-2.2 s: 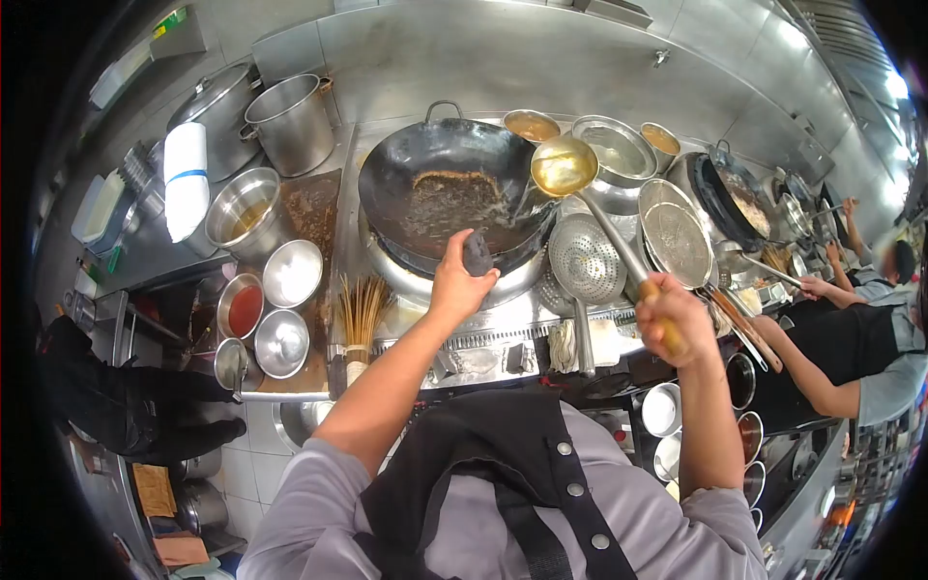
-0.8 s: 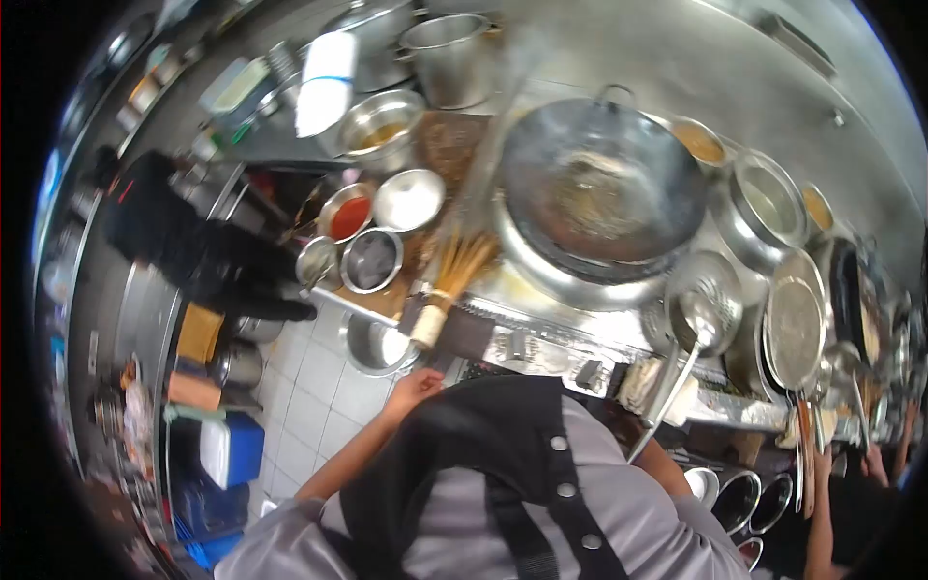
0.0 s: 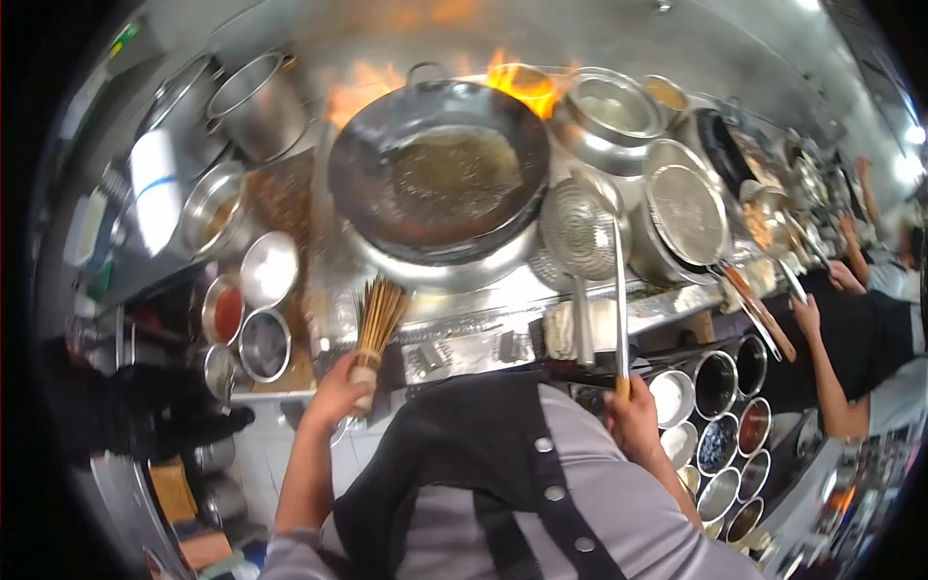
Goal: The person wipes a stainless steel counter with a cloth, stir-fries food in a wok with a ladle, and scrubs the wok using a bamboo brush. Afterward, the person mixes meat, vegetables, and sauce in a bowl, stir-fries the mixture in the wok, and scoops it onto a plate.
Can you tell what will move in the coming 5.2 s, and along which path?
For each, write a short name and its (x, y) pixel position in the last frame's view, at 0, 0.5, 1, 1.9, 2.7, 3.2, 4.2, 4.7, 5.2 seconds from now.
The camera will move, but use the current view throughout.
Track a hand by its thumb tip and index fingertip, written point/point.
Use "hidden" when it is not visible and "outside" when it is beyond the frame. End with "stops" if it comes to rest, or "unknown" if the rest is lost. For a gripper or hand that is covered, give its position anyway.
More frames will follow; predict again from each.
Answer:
steel ladle with wooden handle: (621, 275) (644, 131) (632, 164) (513, 249) (499, 248) (512, 248) (495, 236) (615, 205) (662, 127)
bamboo wok brush: (374, 336) (326, 344) (357, 234) (450, 190) (444, 190) (398, 213) (440, 197) (453, 205) (474, 202)
left hand: (367, 381)/(355, 344) (328, 392)/(316, 361) (363, 331)/(329, 274) (405, 210)/(411, 189) (404, 221)/(408, 201) (347, 232)/(363, 209) (397, 223)/(402, 199) (415, 197)/(412, 190) (445, 204)/(444, 192)
right hand: (611, 390)/(614, 377) (649, 149)/(648, 153) (712, 210)/(695, 206) (570, 294)/(570, 297) (568, 292)/(561, 298) (588, 302)/(572, 289) (527, 309)/(516, 279) (632, 343)/(647, 295) (672, 157)/(671, 150)

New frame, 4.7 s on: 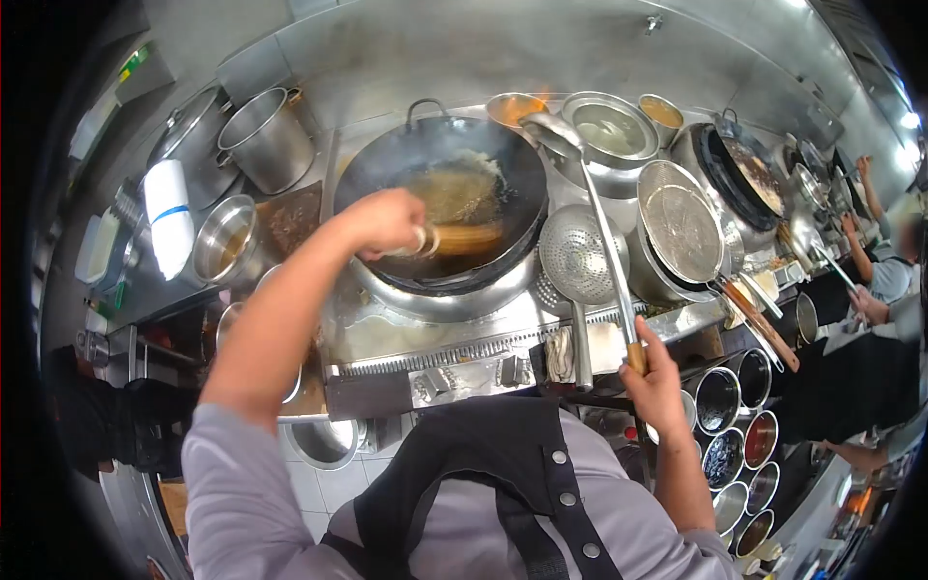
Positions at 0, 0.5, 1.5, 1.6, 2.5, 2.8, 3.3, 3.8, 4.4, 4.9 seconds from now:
steel ladle with wooden handle: (606, 232) (653, 149) (614, 260) (613, 321) (587, 331) stops
bamboo wok brush: (450, 239) (476, 233) (450, 248) (438, 249) (484, 210) (487, 176) (463, 187) (454, 200) (464, 228) (416, 255)
left hand: (413, 234)/(410, 227) (440, 241)/(440, 228) (411, 256)/(415, 235) (402, 256)/(405, 235) (453, 218)/(454, 205) (459, 210)/(460, 193) (438, 202)/(439, 189) (431, 217)/(429, 204) (475, 250)/(488, 245) (299, 390)/(285, 378)
right hand: (623, 365)/(637, 318) (660, 179)/(659, 173) (603, 401)/(617, 358) (600, 425)/(615, 390) (603, 471)/(604, 472) (597, 485)/(600, 485) (601, 476)/(603, 475) (602, 472)/(605, 469) (558, 277)/(530, 275) (461, 235)/(440, 222)

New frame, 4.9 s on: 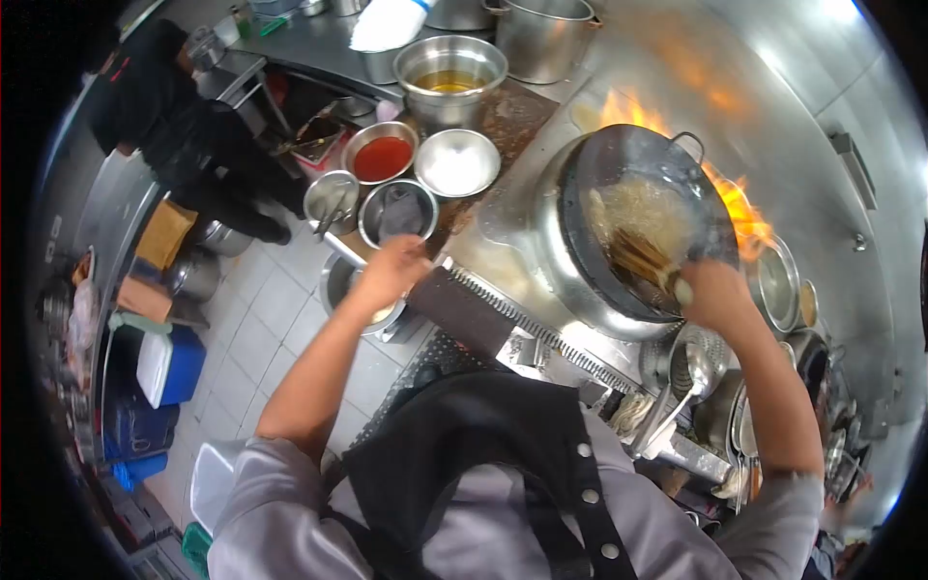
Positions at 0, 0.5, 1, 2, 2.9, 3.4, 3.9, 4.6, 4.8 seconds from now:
bamboo wok brush: (648, 265) (654, 199) (668, 189) (628, 203) (666, 196) (649, 219) (694, 230) (668, 208) (698, 258)
dark gray cloth: (400, 216) (404, 207) (399, 217) (350, 308) (410, 346) (489, 329) (625, 297) (615, 283) (615, 282)
left hand: (430, 264)/(421, 239) (417, 224)/(399, 181) (384, 189)/(402, 181) (330, 295)/(360, 272) (385, 311)/(433, 331) (478, 274)/(509, 298) (646, 273)/(639, 268) (633, 271)/(630, 257) (633, 270)/(631, 258)
right hand: (697, 290)/(688, 263) (678, 229)/(671, 219) (677, 216)/(680, 214) (655, 234)/(651, 210) (674, 239)/(671, 215) (686, 251)/(673, 218) (707, 260)/(701, 244) (683, 256)/(678, 235) (717, 297)/(714, 275)

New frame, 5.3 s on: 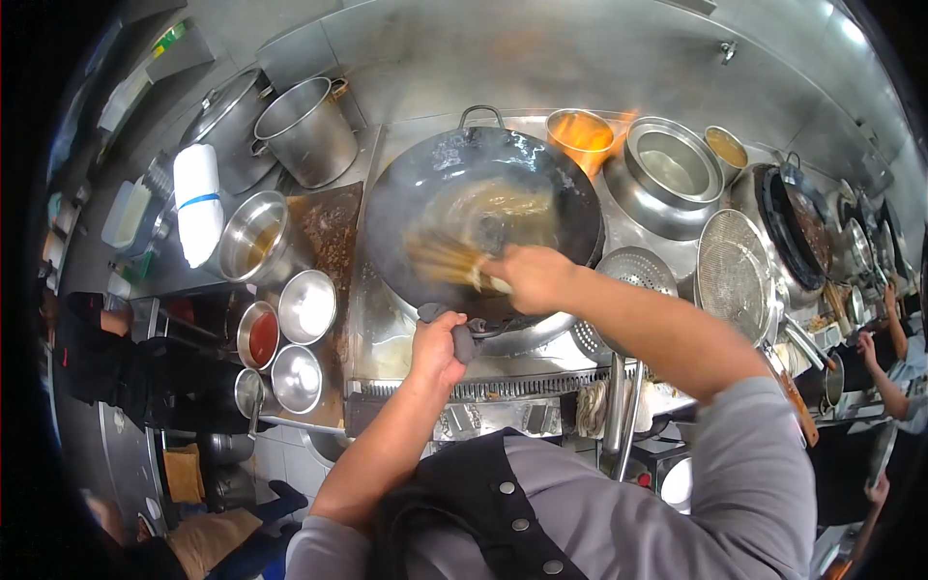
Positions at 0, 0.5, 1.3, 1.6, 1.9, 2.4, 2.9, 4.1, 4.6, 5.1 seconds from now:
black wok: (483, 222) (482, 224) (483, 224) (477, 228) (469, 227) (491, 194) (501, 236) (468, 231) (473, 228) (478, 228)
bamboo wok brush: (457, 264) (475, 240) (497, 158) (458, 300) (521, 307) (503, 239) (512, 316) (515, 185) (502, 163) (555, 177)
dark gray cloth: (454, 331) (452, 330) (449, 328) (427, 328) (398, 323) (405, 321) (403, 379) (298, 382) stops
left hand: (463, 313)/(458, 302) (460, 310)/(456, 305) (459, 310)/(454, 304) (438, 315)/(428, 303) (419, 325)/(403, 299) (431, 337)/(403, 297) (449, 389)/(406, 356) (366, 343)/(353, 317) (483, 336)/(464, 340) (484, 335)/(466, 340)
right hand: (522, 284)/(500, 260) (528, 263)/(515, 246) (522, 202)/(520, 190) (532, 338)/(504, 308) (580, 405)/(573, 365) (511, 337)/(544, 293) (524, 413)/(561, 355) (525, 225)/(530, 200) (514, 199)/(518, 176) (570, 211)/(571, 186)

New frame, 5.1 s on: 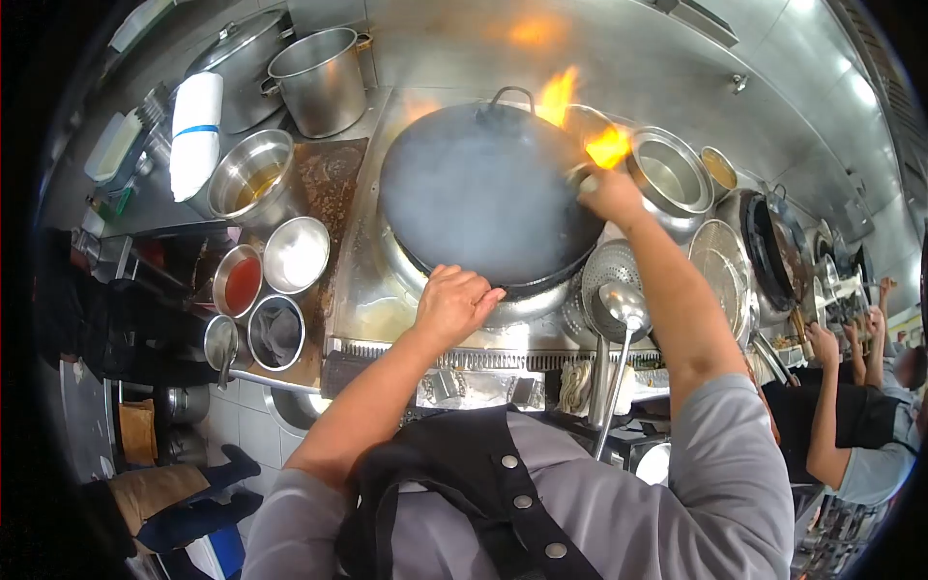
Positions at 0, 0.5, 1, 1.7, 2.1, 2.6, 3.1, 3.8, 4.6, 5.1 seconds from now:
bamboo wok brush: (568, 162) (561, 147) (362, 347) (370, 323) (509, 364) (361, 350) (374, 363) stops
left hand: (500, 293)/(481, 296) (425, 345)/(412, 310) (342, 419)/(329, 390) (300, 385)/(289, 367) (307, 440)/(306, 427) (304, 473)/(321, 468) unknown
right hand: (585, 194)/(588, 171) (591, 207)/(594, 161) (388, 365)/(376, 354) (405, 356)/(386, 334) (542, 403)/(524, 377) (354, 405)/(361, 378) (498, 448)/(500, 431) (449, 456)/(450, 424) (566, 504)/(563, 504) (563, 442)/(567, 418)

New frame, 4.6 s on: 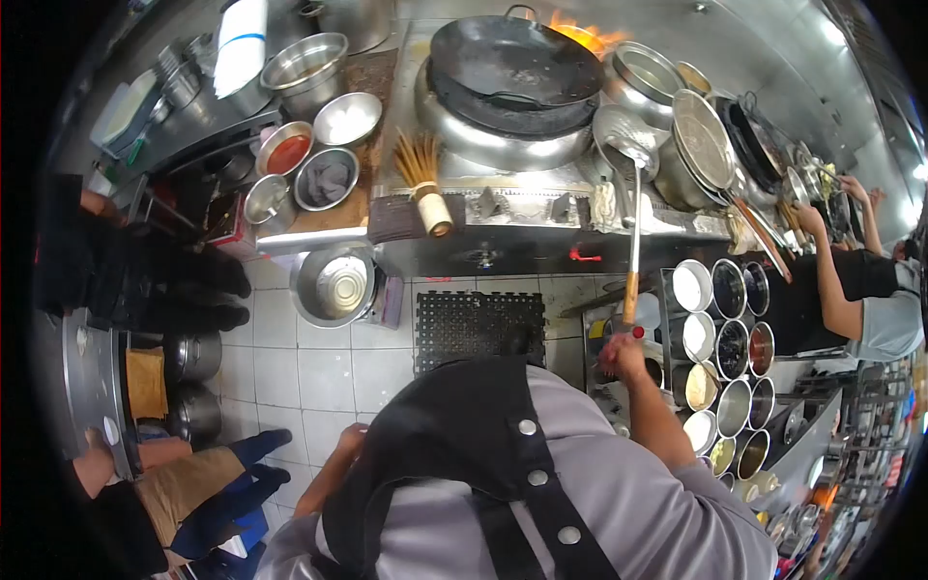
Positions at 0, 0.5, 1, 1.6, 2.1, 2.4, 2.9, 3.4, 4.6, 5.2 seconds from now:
steel ladle with wooden handle: (637, 217) (637, 217) (637, 217) (674, 206) (668, 182) (651, 107) (432, 31) (341, 44) (582, 71) (561, 77)
left hand: (375, 427)/(367, 421) (409, 380)/(400, 375) (546, 93)/(542, 80) (515, 153)/(512, 128) (488, 173)/(488, 155) (554, 137)/(553, 134) (448, 177)/(465, 150) (307, 354)/(317, 348) (293, 156)/(334, 146) (318, 224)/(337, 205)
right hand: (612, 339)/(609, 341) (598, 277)/(598, 252) (603, 272)/(589, 280) (671, 299)/(675, 286) (667, 286)/(671, 274) (659, 212)/(662, 188) (485, 66)/(473, 57) (352, 49)/(356, 48) (600, 106)/(602, 97) (565, 103)/(572, 99)

